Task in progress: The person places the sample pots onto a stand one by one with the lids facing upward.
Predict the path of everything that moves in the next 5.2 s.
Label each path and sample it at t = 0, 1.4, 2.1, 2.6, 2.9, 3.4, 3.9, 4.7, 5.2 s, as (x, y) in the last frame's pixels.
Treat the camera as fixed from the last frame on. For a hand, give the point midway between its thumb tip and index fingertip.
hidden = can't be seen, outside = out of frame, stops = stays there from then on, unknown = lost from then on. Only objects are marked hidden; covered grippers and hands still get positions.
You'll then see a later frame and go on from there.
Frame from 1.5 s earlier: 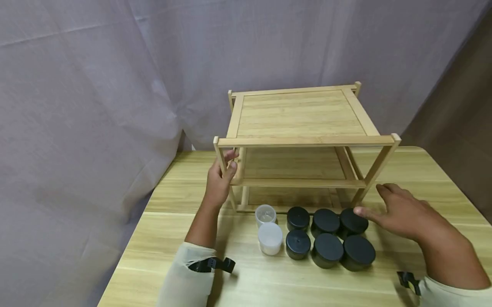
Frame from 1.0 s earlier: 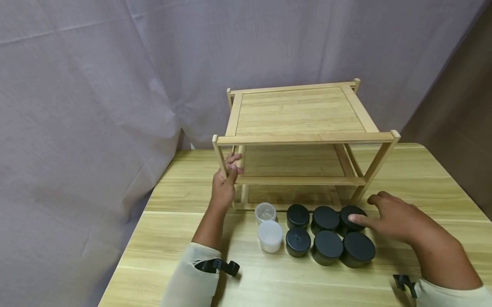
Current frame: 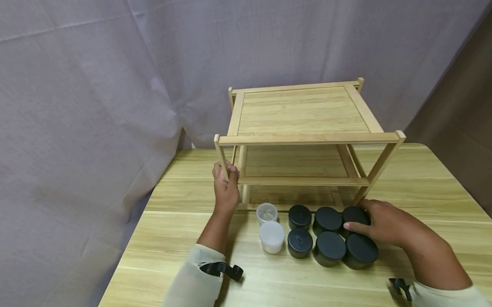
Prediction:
large black lidded pot: (355, 219) (355, 218) (360, 218) (364, 218) (368, 216) (374, 213) (375, 210) (372, 208) (370, 205)
right hand: (356, 217) (357, 217) (367, 217) (373, 217) (374, 214) (380, 210) (380, 209) (379, 206) (377, 201)

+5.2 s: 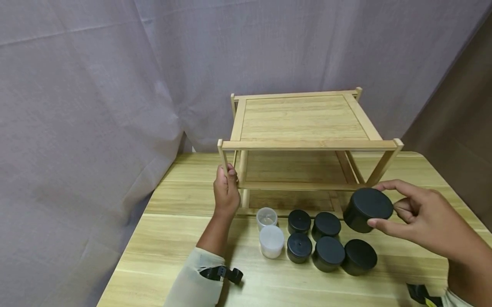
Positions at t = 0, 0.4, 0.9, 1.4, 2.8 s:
large black lidded pot: (368, 210) (365, 204) (363, 197) (362, 176) (352, 107)
right hand: (376, 206) (375, 199) (376, 189) (376, 165) (366, 97)

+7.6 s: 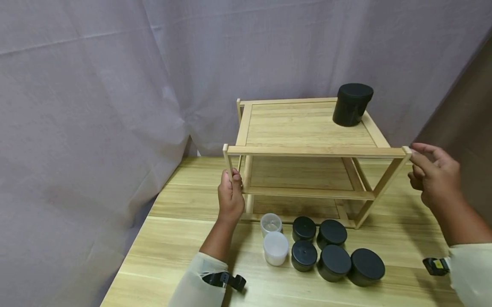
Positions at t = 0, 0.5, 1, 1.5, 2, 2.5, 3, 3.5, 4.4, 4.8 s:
right hand: (416, 148) (427, 173) (420, 198) (398, 218) (388, 235) (379, 246) (378, 246) (377, 248) (373, 259) (375, 261)

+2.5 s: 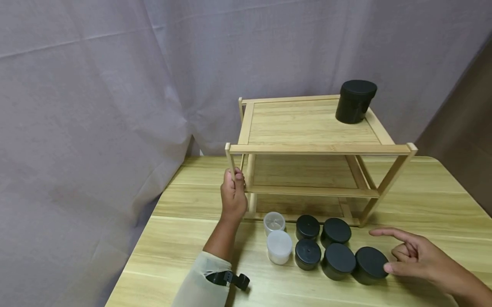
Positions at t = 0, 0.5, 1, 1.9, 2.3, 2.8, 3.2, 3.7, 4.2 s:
large black lidded pot: (370, 265) (370, 265) (370, 265) (370, 265) (371, 267) (372, 267) (372, 267) (374, 266) (385, 259)
right hand: (384, 244) (383, 245) (382, 246) (378, 258) (379, 260) (381, 260) (381, 261) (384, 258) (396, 250)

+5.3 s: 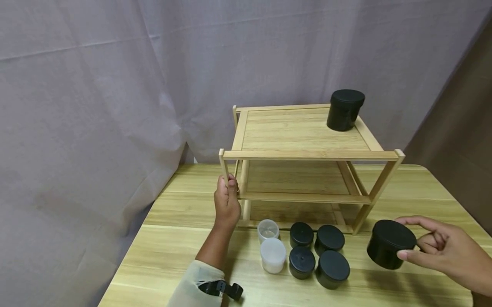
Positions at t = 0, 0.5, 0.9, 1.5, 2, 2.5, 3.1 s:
large black lidded pot: (391, 244) (394, 235) (396, 226) (398, 215) (400, 199) (384, 173) (366, 142)
right hand: (403, 235) (407, 226) (410, 219) (413, 206) (415, 188) (399, 165) (381, 133)

